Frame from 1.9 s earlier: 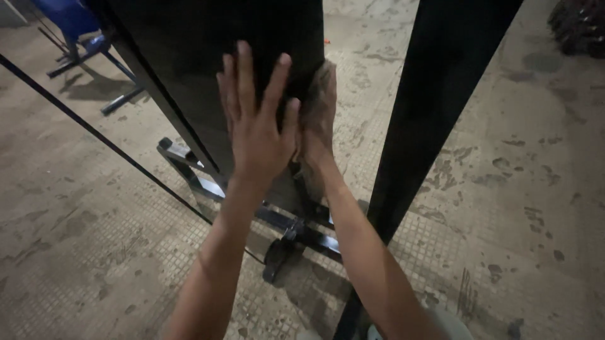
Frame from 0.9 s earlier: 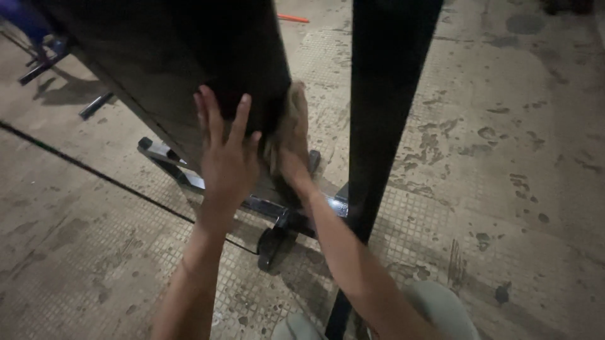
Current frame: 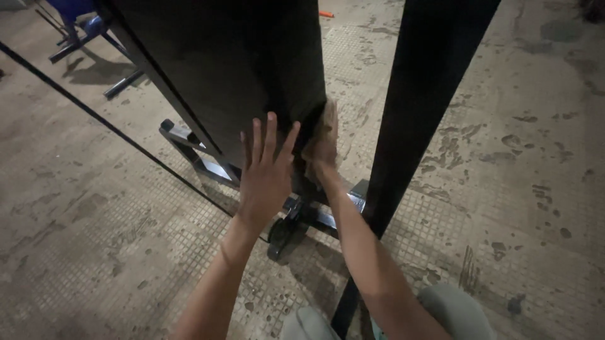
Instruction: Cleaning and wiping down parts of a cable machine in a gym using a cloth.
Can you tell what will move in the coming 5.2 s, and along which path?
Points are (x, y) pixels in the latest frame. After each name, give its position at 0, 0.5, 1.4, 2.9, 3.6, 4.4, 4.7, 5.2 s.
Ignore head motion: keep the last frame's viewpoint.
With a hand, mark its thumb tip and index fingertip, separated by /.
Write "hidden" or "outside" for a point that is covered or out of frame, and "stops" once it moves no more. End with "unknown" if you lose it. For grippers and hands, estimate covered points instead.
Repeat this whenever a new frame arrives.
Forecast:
brown cleaning cloth: (320, 137) (316, 169) (321, 174) hidden (399, 146) (400, 125) (384, 199) (379, 222)
left hand: (290, 157)/(296, 125) (279, 161)/(291, 124) (280, 155)/(283, 126) (401, 84)/(376, 17) (390, 196)/(368, 160) (330, 197)/(329, 168) (356, 215)/(350, 203) (364, 219)/(354, 210)
right hand: (317, 118)/(333, 97) (313, 162)/(322, 145) (327, 153)/(330, 147) unknown

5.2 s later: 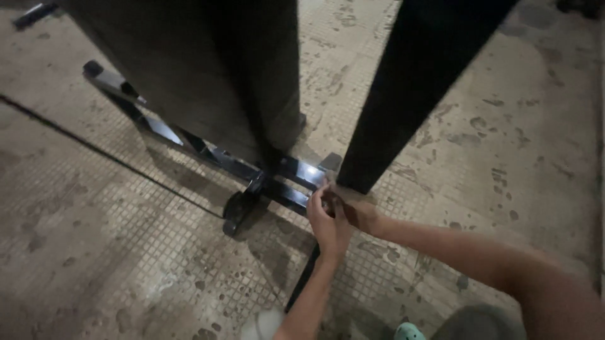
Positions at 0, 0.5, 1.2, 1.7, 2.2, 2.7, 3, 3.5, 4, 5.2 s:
brown cleaning cloth: (348, 197) (311, 181) (305, 168) (300, 175) (305, 177) (328, 205) (325, 206) (327, 210) (310, 225) (286, 286)
left hand: (335, 195)/(323, 184) (269, 217)/(263, 205) (279, 214)/(270, 203) (288, 209)/(288, 205) (293, 214)/(290, 207) (306, 247)/(311, 233) (317, 256)/(317, 229) (304, 296)/(294, 280) (308, 297)/(288, 279) outside/(252, 339)
right hand: (336, 206)/(329, 181) (294, 188)/(291, 165) (287, 171)/(296, 158) (287, 176)/(294, 155) (312, 200)/(296, 182) (337, 220)/(327, 213) (324, 213)/(319, 209) (347, 221)/(337, 215) (311, 240)/(313, 234) (285, 303)/(280, 289)

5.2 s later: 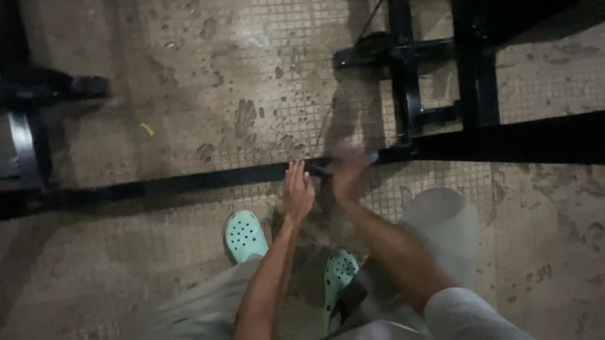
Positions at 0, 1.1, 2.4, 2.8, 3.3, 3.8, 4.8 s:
brown cleaning cloth: (348, 159) (350, 159) (294, 151) (214, 174) (144, 191) (88, 199) (190, 183)
left hand: (307, 174)/(302, 161) (271, 146)/(271, 145) (311, 166)/(304, 148) (233, 178)/(223, 169) (162, 182)/(154, 177) (99, 191)/(86, 184) (204, 177)/(189, 172)
right hand: (335, 167)/(340, 156) (365, 155)/(378, 155) (315, 139)/(318, 134) (283, 161)/(285, 156) (211, 192)/(198, 182) (165, 212)/(132, 203) (233, 180)/(221, 166)

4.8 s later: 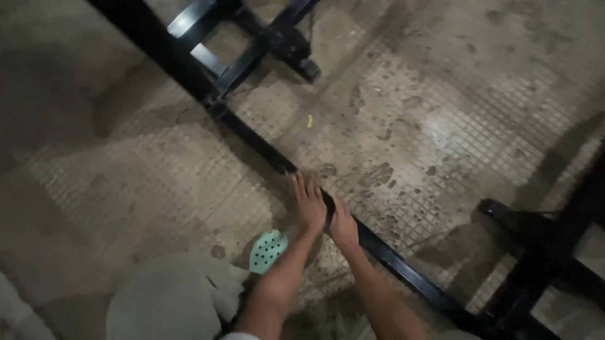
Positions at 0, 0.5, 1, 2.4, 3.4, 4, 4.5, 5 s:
brown cleaning cloth: (305, 181) (311, 191) (232, 129) (410, 319) (412, 217) (419, 311) outside hidden
left hand: (319, 187)/(312, 173) (330, 196)/(322, 180) (243, 128)/(227, 117) (437, 307)/(443, 289) (430, 201)/(399, 191) (453, 289)/(381, 243) outside unknown
right hand: (334, 209)/(335, 191) (326, 214)/(326, 196) (274, 181)/(275, 165) (428, 261)/(428, 256) (430, 207)/(431, 207) (449, 290)/(430, 270) outside unknown

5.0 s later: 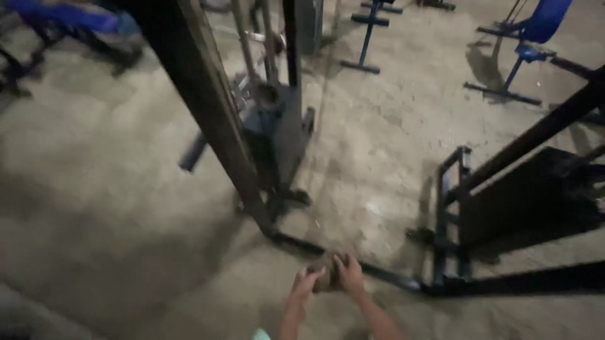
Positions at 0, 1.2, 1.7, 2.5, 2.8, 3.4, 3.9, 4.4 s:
brown cleaning cloth: (327, 271) (201, 145) (225, 129) (246, 109) (250, 102) (247, 105) (255, 108) (254, 108)
left hand: (324, 269)/(315, 271) (186, 125)/(201, 133) (229, 134)/(237, 137) (232, 112)/(241, 101) (244, 118)/(254, 114) (238, 118)/(250, 107) (238, 108)/(248, 102) (232, 114)/(247, 103)
right hand: (337, 263)/(343, 259) (216, 148)/(227, 149) (231, 111)/(240, 116) (254, 133)/(263, 139) (235, 105)/(244, 108) (245, 121)/(257, 125) (249, 115)/(264, 117) (255, 115)/(270, 114)

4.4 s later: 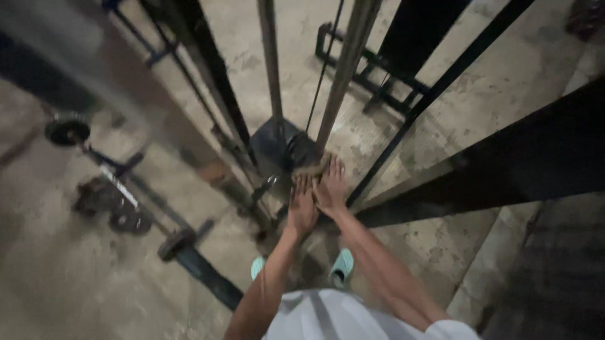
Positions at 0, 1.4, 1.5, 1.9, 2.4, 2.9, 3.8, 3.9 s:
brown cleaning cloth: (312, 173) (297, 178) (291, 178) (283, 172) (296, 167) (280, 168) stops
left hand: (315, 201)/(310, 178) (300, 194)/(288, 175) (296, 188)/(285, 171) (304, 175)/(291, 161) (298, 172)/(276, 155) (286, 164)/(275, 154) (279, 163)/(274, 167) (277, 164)/(272, 167)
right hand: (313, 177)/(327, 157) (301, 198)/(302, 184) (295, 191)/(297, 178) (301, 185)/(300, 173) (317, 182)/(320, 166) (321, 187)/(321, 171) (312, 189)/(311, 173) (311, 190)/(311, 173)

